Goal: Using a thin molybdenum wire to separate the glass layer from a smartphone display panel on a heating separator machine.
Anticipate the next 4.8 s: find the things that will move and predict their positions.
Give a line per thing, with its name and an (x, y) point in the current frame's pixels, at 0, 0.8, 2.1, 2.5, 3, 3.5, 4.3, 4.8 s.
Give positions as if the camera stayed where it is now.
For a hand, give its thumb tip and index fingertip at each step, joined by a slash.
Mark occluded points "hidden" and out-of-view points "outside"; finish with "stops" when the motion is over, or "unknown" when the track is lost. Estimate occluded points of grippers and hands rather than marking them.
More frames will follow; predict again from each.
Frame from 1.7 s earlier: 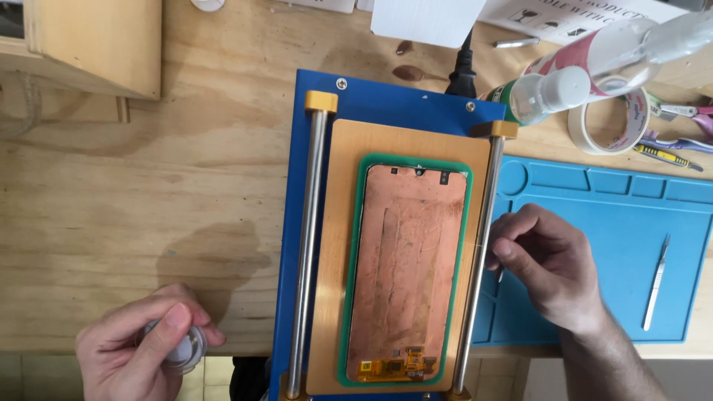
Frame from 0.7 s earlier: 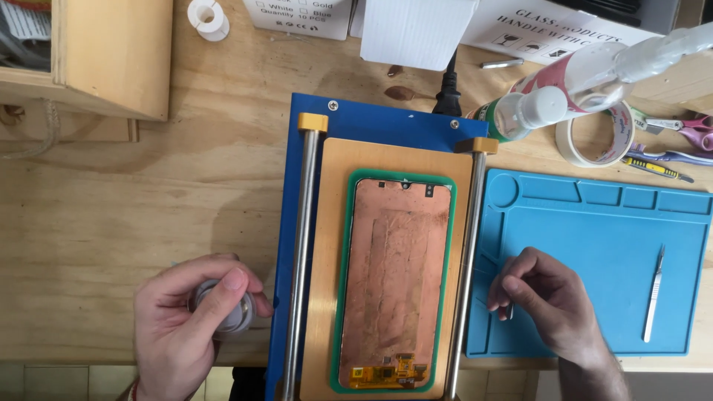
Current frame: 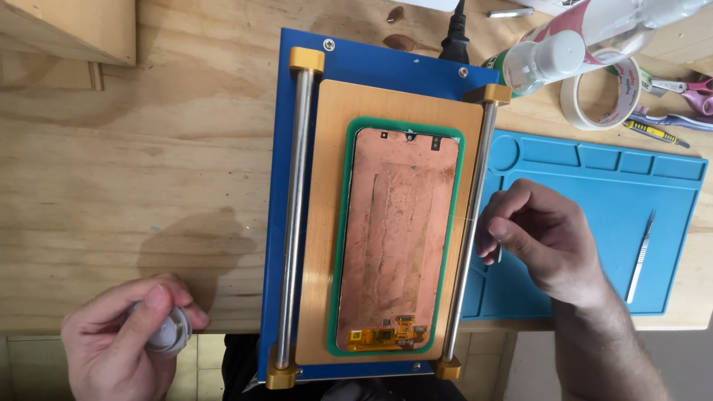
small white spool of molybdenum wire: (164, 329) (208, 290) (165, 335) (180, 319) (209, 288) (182, 321) (178, 299) (209, 281)
short metal rod wire handle: (498, 254) (504, 285) (493, 255) (498, 272) (511, 281) (511, 260) (505, 276) (509, 284)
left hand: (164, 292)/(181, 292) (217, 252)/(229, 267) (166, 301)/(186, 310) (186, 285)/(212, 300) (229, 249)/(243, 272) (191, 284)/(206, 295) (184, 260)/(199, 274) (229, 243)/(240, 268)
right hand: (495, 225)/(500, 233) (503, 257)/(508, 268) (490, 231)/(495, 238) (498, 242)/(501, 254) (515, 250)/(517, 265) (515, 230)/(519, 240) (500, 246)/(504, 257) (505, 253)/(507, 266)

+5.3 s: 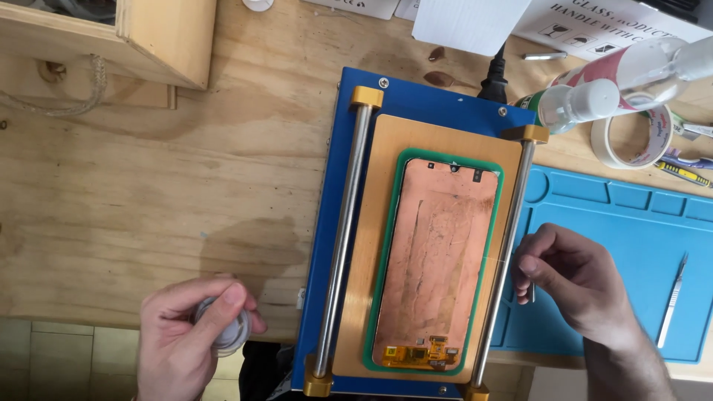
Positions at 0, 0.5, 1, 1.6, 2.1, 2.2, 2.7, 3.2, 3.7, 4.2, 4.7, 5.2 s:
small white spool of molybdenum wire: (227, 327) (210, 322) (255, 292) (235, 328) (203, 339) (210, 334) (259, 285) (251, 314) (211, 342) (242, 318) (264, 312) (236, 347)
short metal rod wire handle: (533, 292) (524, 292) (529, 318) (529, 298) (521, 298) (522, 301) (529, 327) (526, 319) (506, 310) (515, 329) (530, 337) (511, 312)
left hand: (242, 290)/(256, 309) (219, 285)/(232, 297) (274, 255)/(279, 284) (251, 291)/(264, 314) (214, 303)/(229, 320) (221, 295)/(236, 312) (279, 248)/(284, 278) (267, 275)/(280, 297) (224, 304)/(237, 320) (258, 282)/(268, 297) (279, 272)/(291, 297) (243, 310)/(260, 324)
right hand: (526, 263)/(525, 274) (520, 266)/(520, 275) (524, 290)/(523, 300) (523, 268)/(522, 280) (517, 271)/(517, 280) (517, 273)/(517, 283) (524, 297)/(523, 307) (518, 285)/(518, 300) (507, 283)/(505, 289) (510, 297)/(509, 312) (518, 302)/(521, 320) (509, 278)/(507, 289)

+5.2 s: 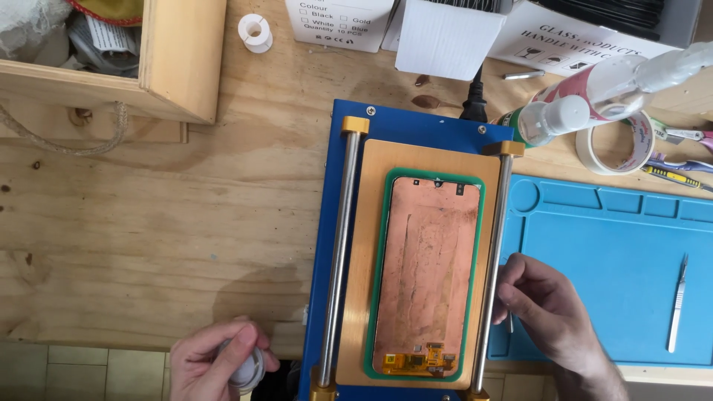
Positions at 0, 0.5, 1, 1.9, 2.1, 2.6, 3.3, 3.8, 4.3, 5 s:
small white spool of molybdenum wire: (245, 366) (234, 350) (262, 324) (234, 372) (231, 354) (263, 329) (245, 361) (237, 346) (270, 330) (246, 371)
short metal rod wire handle: (509, 322) (506, 331) (526, 350) (512, 327) (509, 329) (526, 353) (520, 334) (515, 339) (528, 364) (529, 336)
left hand: (252, 330)/(268, 343) (239, 314)/(252, 322) (271, 292)/(282, 305) (238, 334)/(254, 348) (236, 319)/(251, 327) (275, 296)/(286, 317) (255, 326)/(270, 340) (243, 312)/(256, 321) (285, 297)/(294, 314) (255, 333)/(272, 343)
right hand: (505, 289)/(505, 300) (505, 302)/(502, 310) (517, 318)/(520, 331) (506, 302)/(506, 310) (507, 301)/(508, 309) (518, 318)/(521, 331) (516, 305)/(515, 317) (512, 311)/(511, 321) (519, 330)/(519, 344) (520, 309)/(522, 322)

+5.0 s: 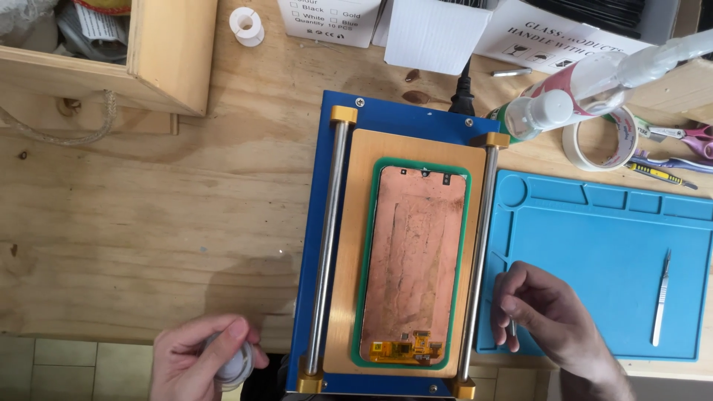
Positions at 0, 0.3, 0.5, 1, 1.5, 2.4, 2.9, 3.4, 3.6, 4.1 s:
small white spool of molybdenum wire: (232, 363) (213, 377) (216, 351) (255, 320) (246, 337) hidden hidden hidden (215, 359) (230, 340)
short metal rod wire handle: (514, 327) (496, 317) (502, 326) (519, 353) (520, 337) hidden hidden hidden hidden (519, 334)
left hand: (241, 325)/(259, 336) (223, 339)/(239, 354) (221, 319)/(236, 327) (266, 289)/(279, 308) (257, 302)/(270, 321) (209, 393)/(229, 390) unknown
right hand: (505, 301)/(506, 314) (493, 293)/(493, 301) (495, 299)/(500, 309) (510, 320)/(511, 333) (511, 306)/(512, 322) (516, 298)/(518, 291) (522, 310)/(525, 287) (502, 299)/(505, 289) (488, 295)/(496, 302) (511, 304)/(516, 316)

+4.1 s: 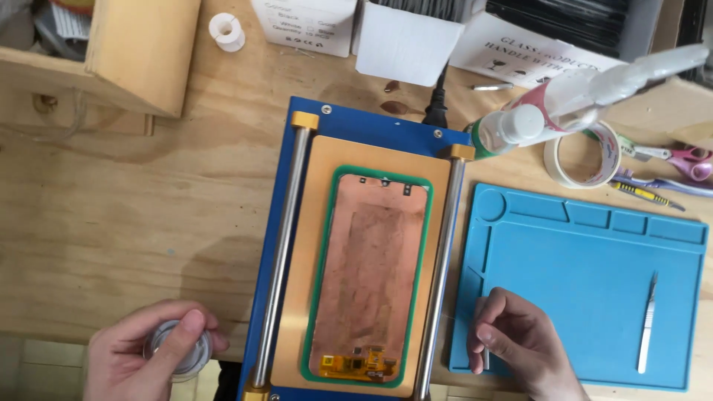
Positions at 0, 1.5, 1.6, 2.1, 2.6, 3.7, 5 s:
small white spool of molybdenum wire: (184, 350) (222, 353) (221, 355) (161, 384) (172, 363) (170, 390) (203, 351)
short metal rod wire handle: (486, 358) (514, 387) (511, 382) (486, 369) (476, 386) (479, 362) (496, 376)
left hand: (202, 316)/(214, 322) (232, 326)/(237, 344) (230, 326)/(235, 347) (161, 353)/(171, 373) (172, 325)/(186, 351) (187, 353)/(200, 372) (224, 316)/(232, 341)
right hand: (478, 326)/(485, 338) (501, 360)/(504, 367) (500, 357)/(503, 364) (474, 345)/(480, 352) (463, 361)/(470, 370) (474, 327)/(480, 342) (493, 348)/(496, 358)

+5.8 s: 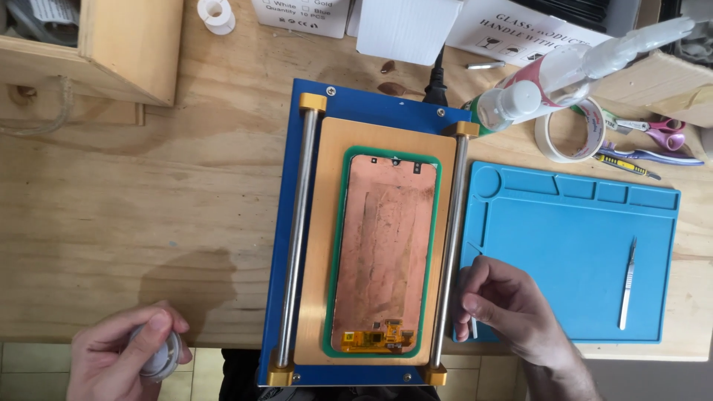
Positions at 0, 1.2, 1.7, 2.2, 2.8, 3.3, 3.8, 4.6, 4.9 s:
small white spool of molybdenum wire: (158, 352) (179, 361) (152, 351) (217, 324) (186, 365) (162, 360) (216, 335) (180, 378) (170, 369)
short metal rod wire handle: (474, 326) (481, 331) (467, 335) (495, 360) (485, 334) (471, 335) (501, 357) (479, 337) (469, 334)
left hand: (162, 321)/(176, 321) (187, 328)/(200, 339) (155, 316)/(168, 320) (228, 293)/(237, 302) (201, 330)/(212, 343) (169, 327)/(180, 329) (233, 300)/(241, 320) (196, 340)/(207, 359) (186, 333)/(195, 346)
right hand: (467, 300)/(472, 307) (475, 305)/(478, 313) (462, 310)/(469, 315) (487, 331)/(490, 339) (476, 310)/(480, 317) (467, 312)/(470, 315) (492, 327)/(495, 336) (466, 320)/(470, 323) (466, 314)/(470, 317)

